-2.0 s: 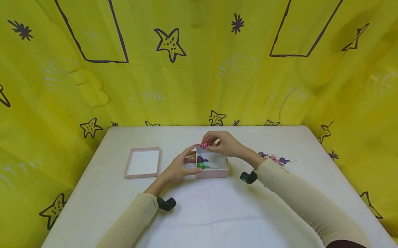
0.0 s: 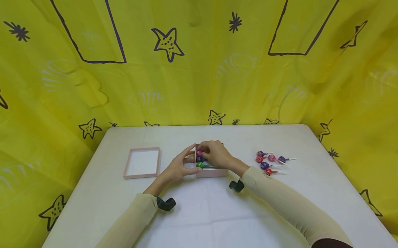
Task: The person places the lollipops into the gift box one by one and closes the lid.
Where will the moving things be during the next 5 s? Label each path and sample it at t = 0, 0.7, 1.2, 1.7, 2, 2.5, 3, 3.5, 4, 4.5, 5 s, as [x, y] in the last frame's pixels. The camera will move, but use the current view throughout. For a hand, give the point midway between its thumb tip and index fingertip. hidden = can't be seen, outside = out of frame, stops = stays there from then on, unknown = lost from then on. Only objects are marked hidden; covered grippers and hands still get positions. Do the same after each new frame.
right hand: [201, 153] [202, 153] [202, 153] [206, 153] [212, 152] [232, 149] [253, 146] [272, 147] [274, 152] [274, 158] [274, 159]

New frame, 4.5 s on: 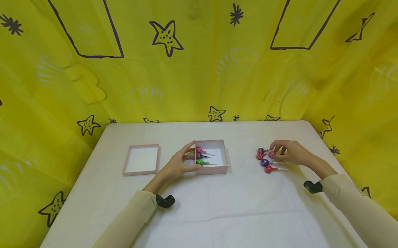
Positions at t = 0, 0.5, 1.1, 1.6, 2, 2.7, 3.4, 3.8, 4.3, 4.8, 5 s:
pink lollipop: [272, 154] [272, 154] [272, 154] [273, 154] [275, 151] [268, 140] [245, 135] [228, 137] [213, 140] [205, 149] [203, 153]
right hand: [275, 155] [275, 157] [275, 157] [275, 157] [276, 154] [271, 143] [248, 137] [231, 138] [216, 142] [208, 150] [206, 154]

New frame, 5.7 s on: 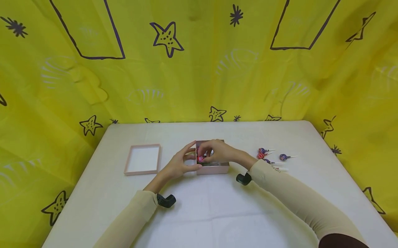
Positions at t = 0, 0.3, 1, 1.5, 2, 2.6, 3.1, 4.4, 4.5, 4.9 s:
right hand: [204, 161] [204, 163] [204, 163] [205, 162] [213, 153] [230, 147] [252, 144] [263, 153] stops

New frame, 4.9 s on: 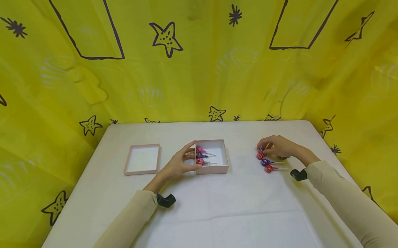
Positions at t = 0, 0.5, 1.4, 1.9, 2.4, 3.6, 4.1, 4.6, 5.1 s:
purple lollipop: [261, 149] [262, 148] [250, 135] [239, 134] [222, 137] [201, 153] stops
right hand: [263, 153] [264, 152] [253, 138] [242, 136] [225, 139] [204, 153] stops

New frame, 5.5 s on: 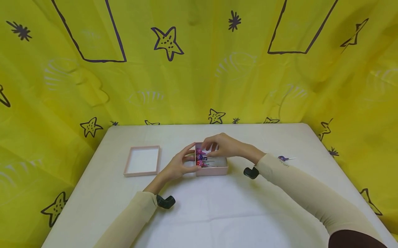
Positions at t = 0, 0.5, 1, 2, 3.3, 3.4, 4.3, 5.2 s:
purple lollipop: [282, 158] [282, 158] [282, 158] [282, 158] [281, 159] [281, 159] [281, 158] [276, 138]
right hand: [208, 153] [213, 150] [233, 148] [278, 152] [284, 160] [284, 160] [284, 160] [280, 140]

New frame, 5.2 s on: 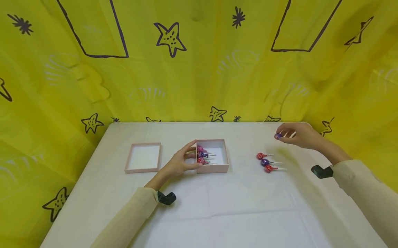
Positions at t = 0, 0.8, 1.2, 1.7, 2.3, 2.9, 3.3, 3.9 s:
purple lollipop: [278, 136] [240, 129] [220, 132] [207, 141] [201, 148] stops
right hand: [281, 139] [243, 131] [223, 134] [210, 143] [204, 149] stops

